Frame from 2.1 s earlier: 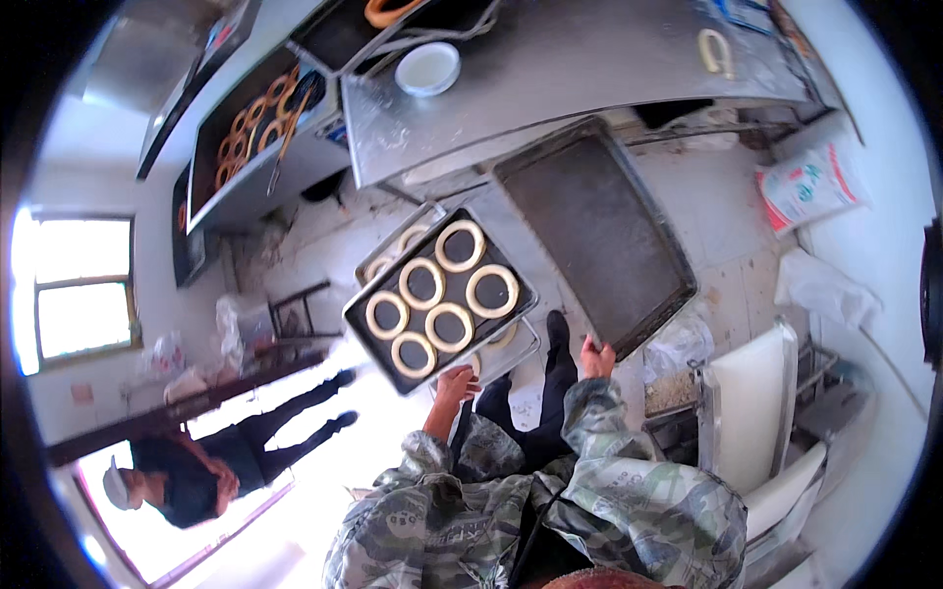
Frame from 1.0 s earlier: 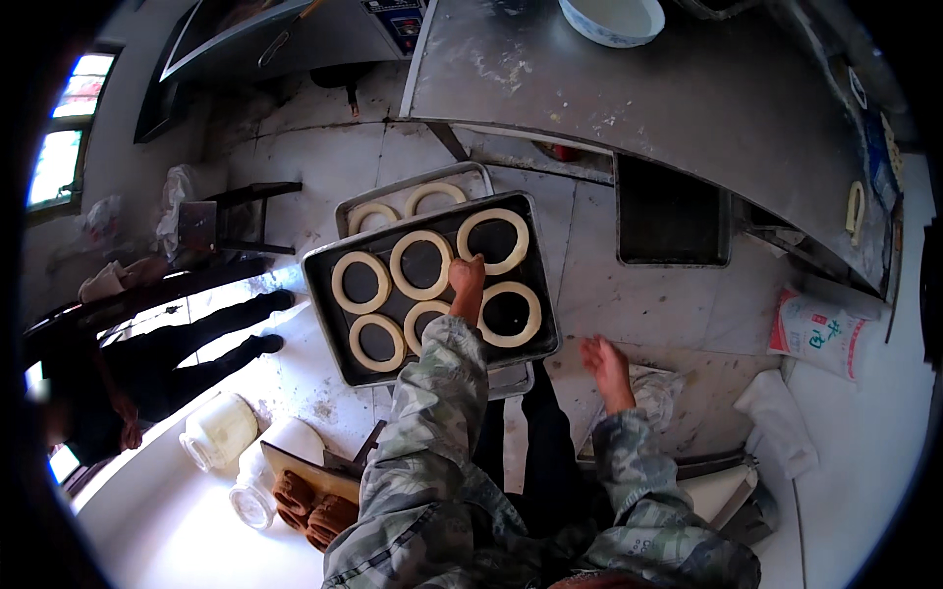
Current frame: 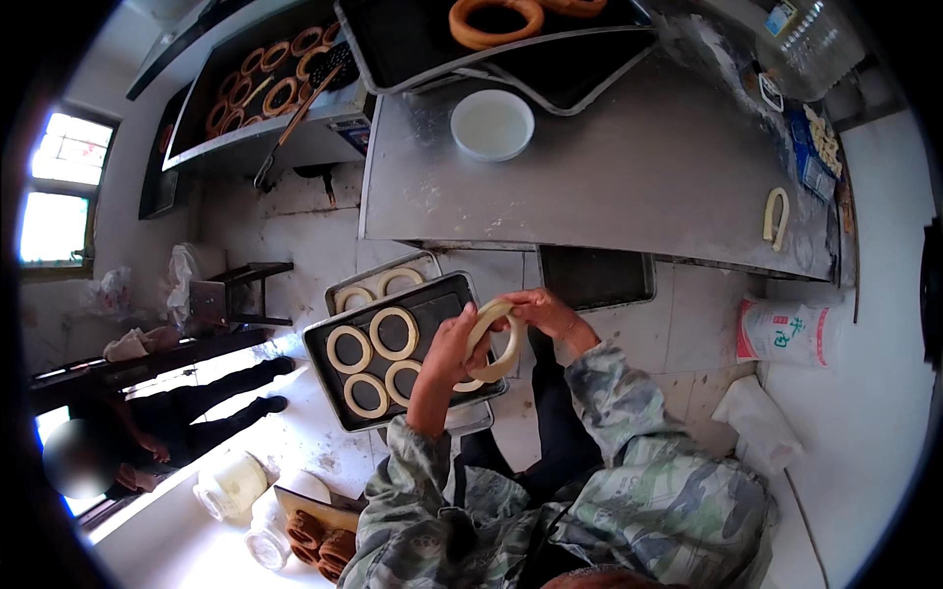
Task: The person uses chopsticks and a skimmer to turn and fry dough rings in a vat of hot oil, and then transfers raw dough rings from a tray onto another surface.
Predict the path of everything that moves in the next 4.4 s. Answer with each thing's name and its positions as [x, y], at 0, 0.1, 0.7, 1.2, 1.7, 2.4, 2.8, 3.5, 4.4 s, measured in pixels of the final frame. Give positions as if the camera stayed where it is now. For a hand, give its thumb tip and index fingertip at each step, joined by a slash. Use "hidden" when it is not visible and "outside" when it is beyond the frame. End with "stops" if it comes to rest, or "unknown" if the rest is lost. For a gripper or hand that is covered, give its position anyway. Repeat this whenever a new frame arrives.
raw dough ring: [494, 340] [526, 314] [597, 197] stops
raw dough ring: [393, 333] [393, 333] [393, 333] [393, 333] [399, 333] [401, 330] [507, 288] [511, 202] [515, 199]
left hand: [467, 304]/[494, 330] [491, 265]/[521, 294] [575, 190]/[563, 180] [470, 279]/[459, 273] [389, 348]/[384, 356] [405, 331]/[416, 331] [457, 280]/[484, 277] [471, 221]/[461, 214] [343, 363]/[340, 367]
right hand: [514, 309]/[498, 302] [544, 288]/[528, 290] [613, 179]/[618, 161] [637, 202]/[641, 185] [567, 305]/[562, 290] [494, 331]/[492, 317] [538, 261]/[525, 261] [546, 196]/[542, 178] [526, 351]/[524, 345]

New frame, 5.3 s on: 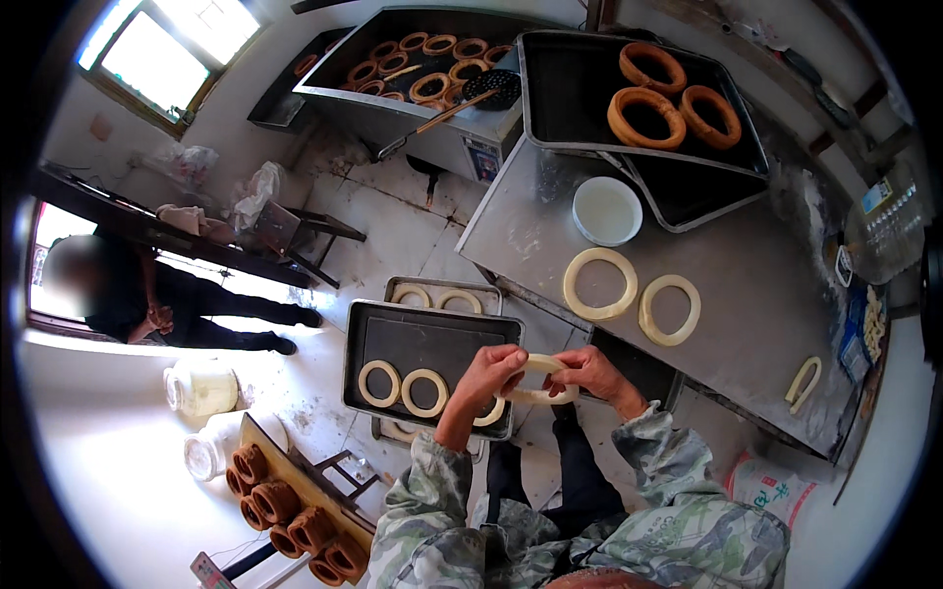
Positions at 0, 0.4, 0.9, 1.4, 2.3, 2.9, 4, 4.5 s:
raw dough ring: [539, 378] [521, 271] [530, 245] [519, 250] stops
raw dough ring: [424, 392] [424, 392] [424, 392] [424, 392] [424, 390] [429, 349] stops
raw dough ring: [379, 383] [379, 383] [379, 383] [379, 383] [379, 383] [379, 383] [366, 351] [379, 349]
left hand: [525, 351]/[521, 372] [480, 238]/[486, 239] [451, 344]/[454, 343] [405, 411]/[402, 413] [411, 387]/[418, 389] [428, 367]/[420, 361] [377, 361]/[371, 350] [469, 392]/[460, 388]
right hand: [553, 376]/[541, 366] [549, 255]/[537, 257] [540, 268]/[546, 251] [509, 420]/[510, 411] [529, 437]/[531, 432] [534, 434]/[535, 431] [524, 432]/[525, 430] [551, 439]/[553, 438]

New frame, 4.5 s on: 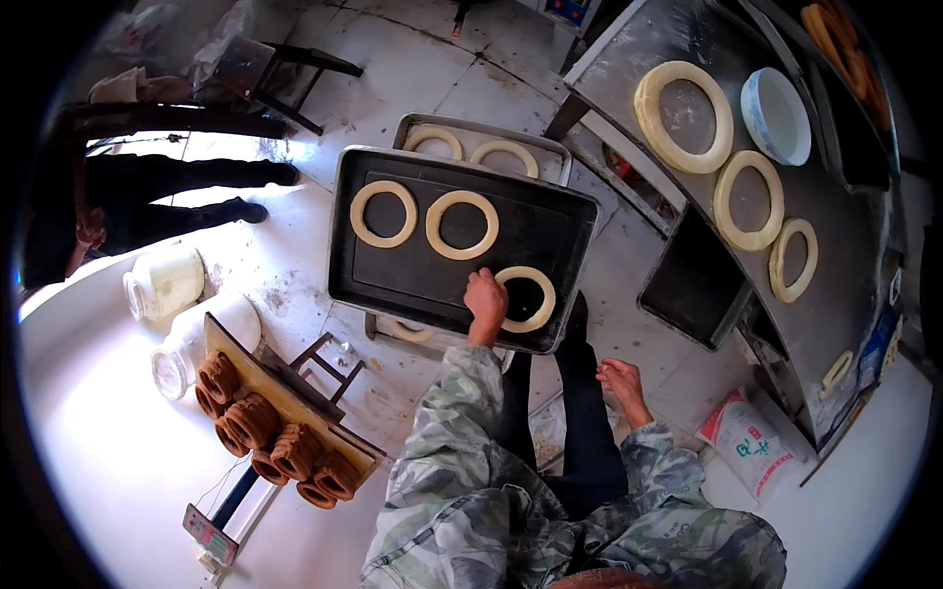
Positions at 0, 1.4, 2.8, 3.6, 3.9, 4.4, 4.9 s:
raw dough ring: [523, 299] [540, 261] [540, 261] [540, 261] [540, 261] [540, 261] hidden
left hand: [504, 285]/[492, 279] [540, 352]/[532, 335] [266, 407]/[267, 405] [188, 214]/[191, 215] [190, 190]/[191, 192] [200, 75]/[203, 76] [200, 98]/[205, 98]
right hand: [605, 364]/[602, 359] [638, 356]/[631, 348] [385, 367]/[394, 355] [346, 226]/[362, 219] [384, 50]/[415, 26] outside outside

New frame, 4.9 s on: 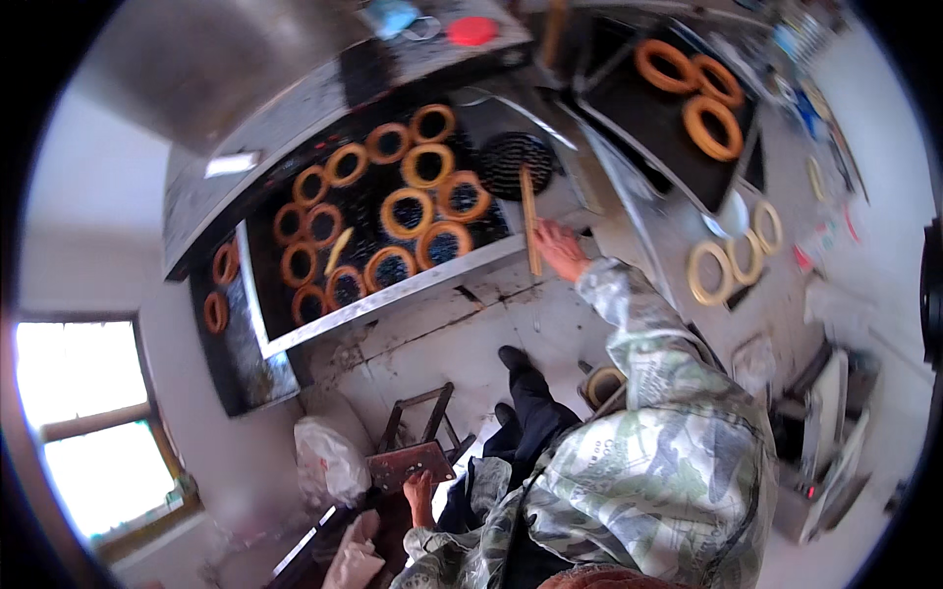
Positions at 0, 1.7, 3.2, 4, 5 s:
pair of long wooden chopsticks: [529, 219] [367, 197] [420, 201] [300, 238] [252, 312]
golden fried dough ring: [323, 224] [323, 224] [357, 223] [246, 273] [230, 336]
left hand: [429, 471]/[429, 469] [411, 473]/[415, 471] [411, 435]/[414, 436] [380, 441]/[386, 442] [379, 447]/[385, 447]
right hand: [548, 249]/[537, 230] [347, 190]/[350, 191] [423, 182]/[416, 184] [289, 225]/[285, 229] [230, 311]/[233, 311]

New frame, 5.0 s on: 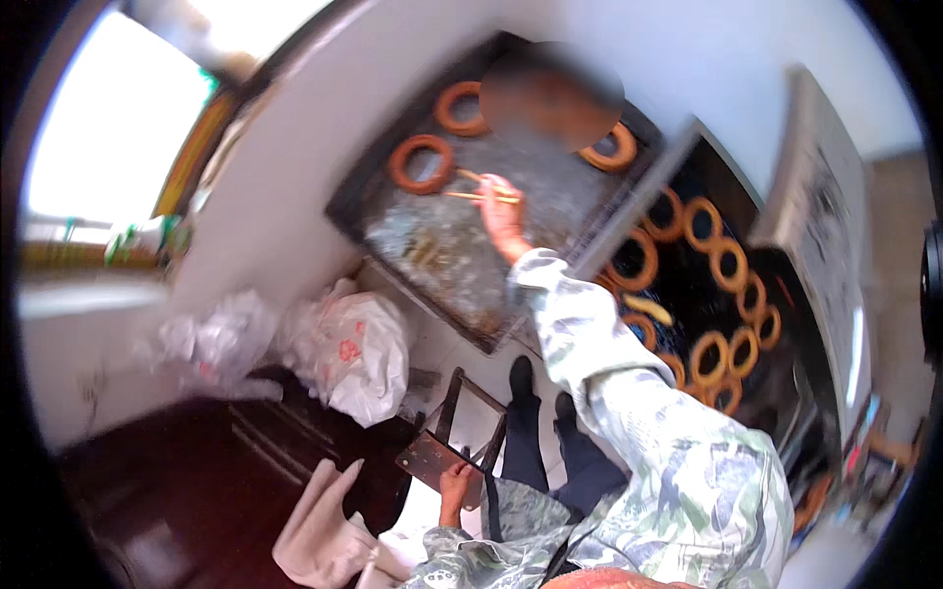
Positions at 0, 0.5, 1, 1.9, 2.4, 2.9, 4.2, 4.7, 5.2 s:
pair of long wooden chopsticks: [483, 190] [672, 314] [755, 435] [739, 367] [703, 348] [686, 323] [679, 336] [683, 325] [669, 314]
black perforated skimmer: [758, 424] [758, 424] [754, 399] [713, 330] [677, 301] [673, 296] [675, 307] [664, 301] [666, 298]
golden fried dough ring: [633, 340] [633, 340] [633, 340] [633, 340] [633, 340] [633, 340] [642, 335] [653, 316] [644, 292]
small fried dough stick: [647, 308] [647, 308] [647, 308] [647, 308] [647, 308] [646, 299] [688, 284] stops
left hand: [469, 467]/[467, 463] [595, 432]/[593, 420] [679, 469]/[671, 455] [618, 426]/[613, 424] [575, 411]/[569, 415] [569, 400]/[563, 404] [564, 397]/[559, 399] [549, 384]/[544, 386] [556, 373]/[553, 373]
right hand: [486, 182]/[481, 179] [705, 339]/[692, 327] [758, 461]/[757, 450] [756, 384]/[749, 374] [719, 352]/[709, 346] [694, 321]/[688, 315] [688, 333]/[680, 333] [691, 319]/[685, 317] [688, 321]/[681, 318]

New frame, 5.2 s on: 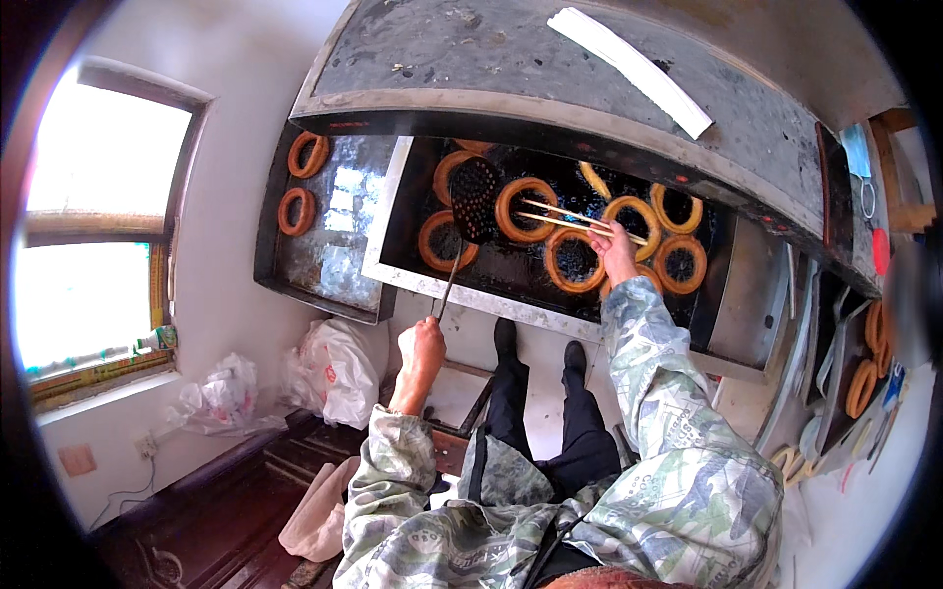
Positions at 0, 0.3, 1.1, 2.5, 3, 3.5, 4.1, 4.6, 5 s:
pair of long wooden chopsticks: [581, 221] [585, 219] [624, 228] [330, 203] [260, 236] [256, 252] [471, 156] [523, 195] [507, 235]
black perforated skimmer: [474, 200] [498, 201] [496, 230] [316, 270] [314, 270] [308, 275] [315, 257] [360, 213] [390, 199]
golden fried dough ring: [526, 209] [516, 206] [514, 210] [271, 269] [271, 269] [287, 267] [308, 261] stops
left hand: [434, 329]/[433, 331] [455, 321]/[452, 324] [489, 365]/[488, 364] [377, 331]/[383, 330] [371, 338]/[377, 337] [360, 343]/[367, 341] [366, 384]/[373, 384] [400, 381]/[403, 382] [419, 371]/[419, 372]
right hand: [611, 219]/[601, 219] [620, 218]/[607, 218] [662, 221]/[650, 219] [336, 185]/[341, 186] [260, 234]/[261, 230] [251, 252]/[255, 248] [522, 147]/[507, 149] [539, 185]/[537, 185] [517, 223]/[515, 224]

